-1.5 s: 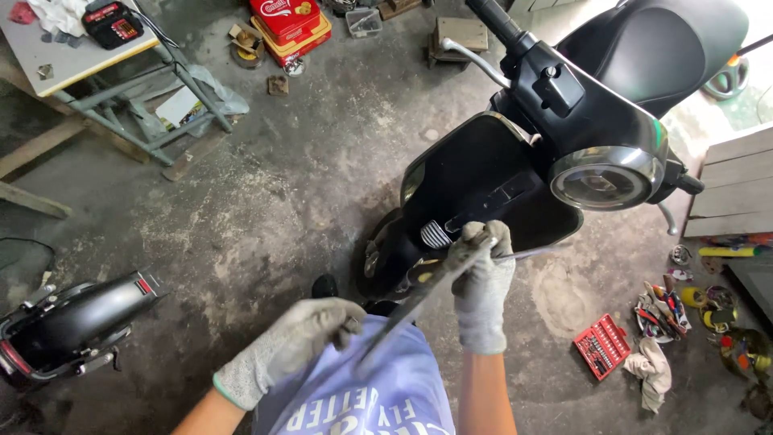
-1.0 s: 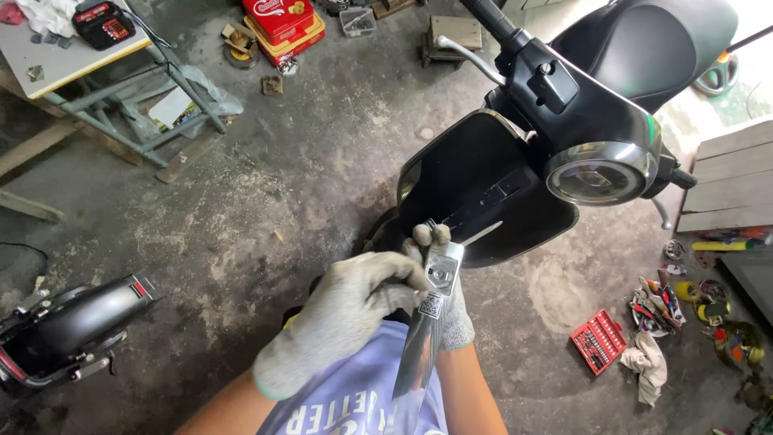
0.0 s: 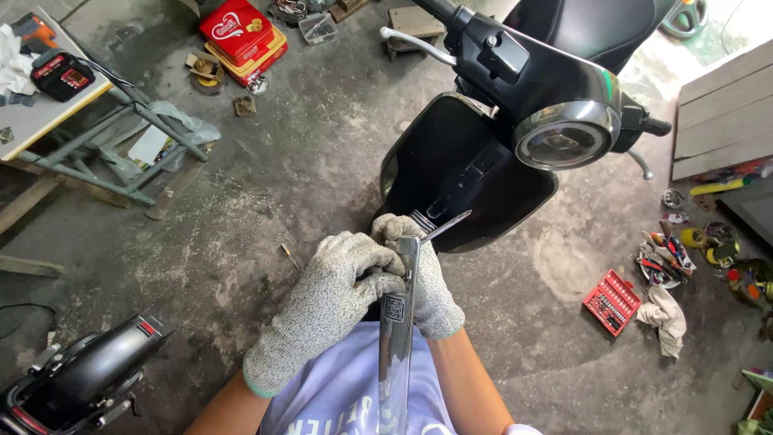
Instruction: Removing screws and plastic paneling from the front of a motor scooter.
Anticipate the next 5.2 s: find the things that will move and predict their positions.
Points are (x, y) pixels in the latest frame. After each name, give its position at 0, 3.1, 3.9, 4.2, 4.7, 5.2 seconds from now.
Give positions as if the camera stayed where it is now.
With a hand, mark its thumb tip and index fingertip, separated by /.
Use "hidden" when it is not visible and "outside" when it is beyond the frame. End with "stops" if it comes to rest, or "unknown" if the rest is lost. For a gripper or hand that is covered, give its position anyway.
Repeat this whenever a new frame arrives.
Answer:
chrome trim strip: (397, 324) (221, 185) stops
yellow and black screwdriver: (429, 236) (418, 336) (443, 238) (444, 235) stops
left hand: (396, 283)/(392, 274) (360, 322)/(359, 308) (448, 255)/(439, 233) (449, 250)/(439, 231) (452, 246)/(442, 225) (445, 241)/(436, 234)
right hand: (376, 255)/(386, 243) (404, 326)/(398, 327) (452, 211)/(453, 214) (455, 207)/(454, 212) (455, 202)/(452, 207) (448, 237)/(422, 232)

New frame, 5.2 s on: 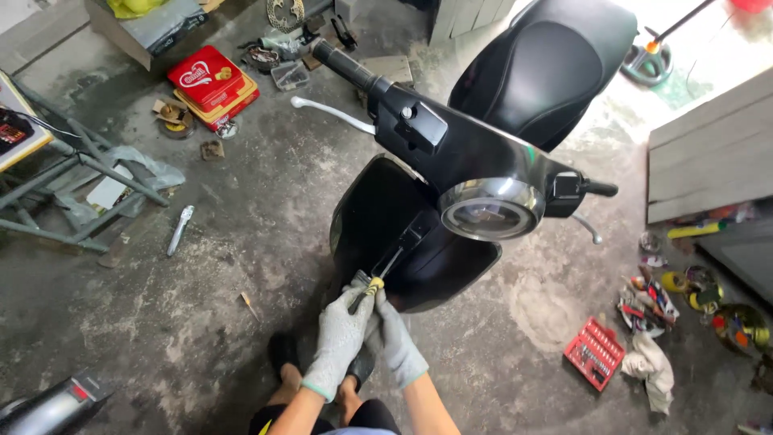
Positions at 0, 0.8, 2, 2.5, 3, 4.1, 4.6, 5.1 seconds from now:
left hand: (371, 297)/(366, 288) (370, 305)/(370, 295) (373, 306)/(363, 303) (378, 310)/(365, 305) (384, 313)/(363, 301) (377, 307)/(350, 300) (375, 306)/(358, 309) (379, 303)/(374, 314)
right hand: (382, 291)/(356, 284) (392, 273)/(369, 267) (399, 272)/(380, 268) (397, 268)/(384, 272) (396, 262)/(385, 267) (389, 265)/(381, 266) (378, 268)/(374, 270) (403, 246)/(421, 242)

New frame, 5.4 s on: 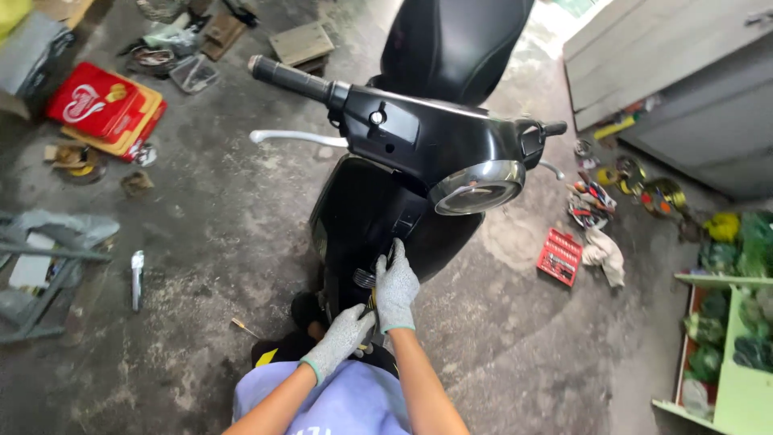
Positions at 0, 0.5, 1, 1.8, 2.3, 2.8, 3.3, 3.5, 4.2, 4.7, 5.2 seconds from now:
yellow and black screwdriver: (373, 297) (367, 305) (380, 328) (414, 378) outside outside outside (444, 427) (360, 301) (341, 301) (339, 299)
left hand: (376, 313)/(377, 322) (382, 321)/(382, 310) (380, 350)/(381, 345) (328, 318)/(348, 322) (339, 284)/(350, 281) (339, 290)/(349, 286) (346, 268)/(346, 268) (350, 266)/(345, 264) (408, 175)/(403, 163) (398, 182)/(393, 174) (399, 183)/(401, 181)
right hand: (382, 256)/(397, 239) (378, 259)/(398, 238) (379, 286)/(366, 293) (421, 342)/(409, 350) (462, 406)/(447, 411) (455, 406)/(440, 411) (454, 406)/(439, 411) (450, 396)/(438, 400) (378, 286)/(371, 282) (359, 292)/(359, 286) (359, 291)/(359, 283)

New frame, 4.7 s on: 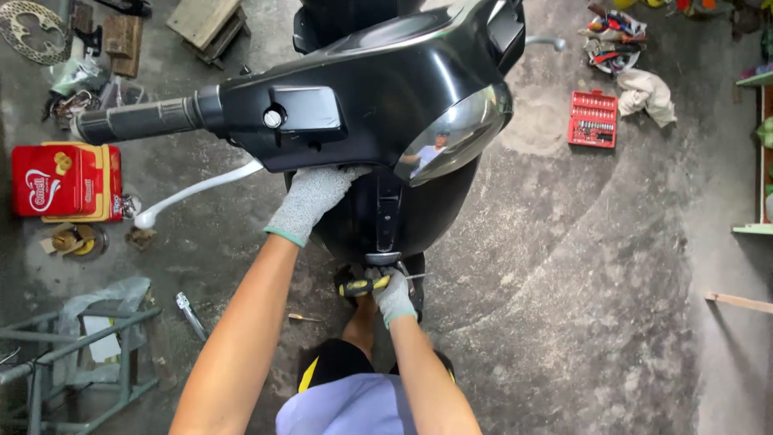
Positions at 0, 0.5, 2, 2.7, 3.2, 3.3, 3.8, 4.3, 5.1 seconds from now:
yellow and black screwdriver: (377, 283) (374, 278) (382, 298) (389, 292) (374, 284) (379, 288) (383, 287) (385, 294) (387, 298)
left hand: (365, 170)/(356, 157) (367, 170)/(369, 160) (401, 334)/(373, 308) (412, 327)/(385, 304) (378, 314)/(378, 310) (381, 324)/(366, 311) (383, 324)/(404, 329) (416, 349)/(370, 336) (382, 334)/(398, 338)
right hand: (391, 266)/(387, 261) (391, 261)/(387, 254) (384, 239)/(371, 240) (386, 239)/(374, 240) (384, 244)/(372, 241) (384, 242)/(373, 240) (384, 242)/(374, 244) (382, 244)/(372, 243) (386, 247)/(388, 238)

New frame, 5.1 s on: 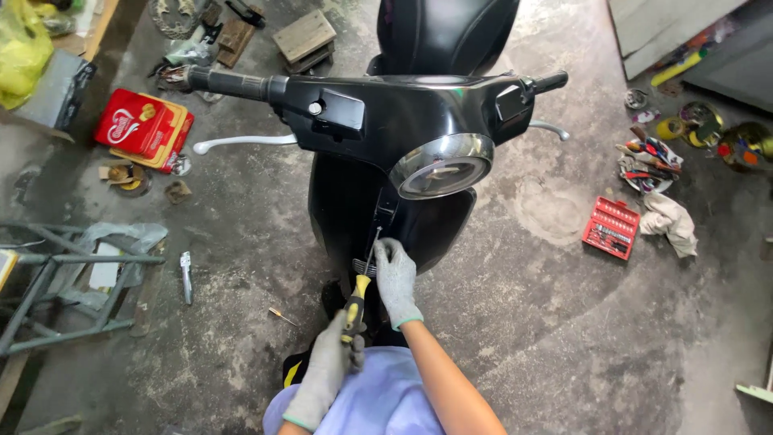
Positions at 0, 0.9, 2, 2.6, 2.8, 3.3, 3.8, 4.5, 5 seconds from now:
yellow and black screwdriver: (360, 288) (351, 300) (458, 423) outside outside (455, 432) (356, 374) (362, 325) (352, 297)
left hand: (344, 315)/(356, 329) (349, 332)/(341, 336) (347, 259)/(364, 263) (373, 288)/(350, 279) (334, 248)/(319, 251) (394, 202)/(384, 178) (388, 187)/(379, 170) (374, 166)/(372, 162) (391, 185)/(378, 176)
right hand: (376, 243)/(381, 240) (377, 243)/(390, 236) (473, 373)/(477, 378) outside (507, 431)/outside (466, 382)/(466, 385) (362, 321)/(358, 323) (383, 296)/(384, 288) (384, 289)/(382, 290)

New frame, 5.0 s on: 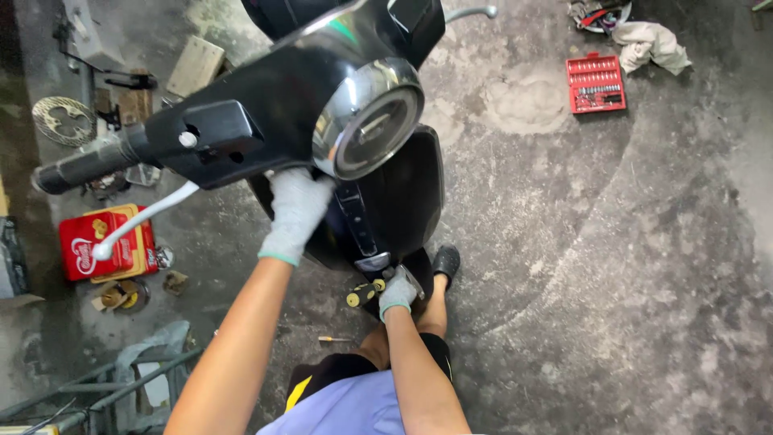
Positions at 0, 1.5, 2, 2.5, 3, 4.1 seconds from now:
yellow and black screwdriver: (376, 288) (363, 301) (346, 296) (361, 298) (354, 326) (374, 405)
black plastic front panel: (358, 221) (339, 242) (326, 229) (344, 221) (337, 247) outside
scooter handlebar with headlight: (308, 75) (309, 95) (309, 84) (308, 71) stops
left hand: (331, 178)/(315, 176) (150, 108)/(159, 97) unknown
right hand: (400, 265)/(398, 266) (394, 273)/(385, 280) (390, 269)/(386, 271) (397, 265)/(389, 269) (383, 290)/(378, 302) (285, 413)/(291, 397)

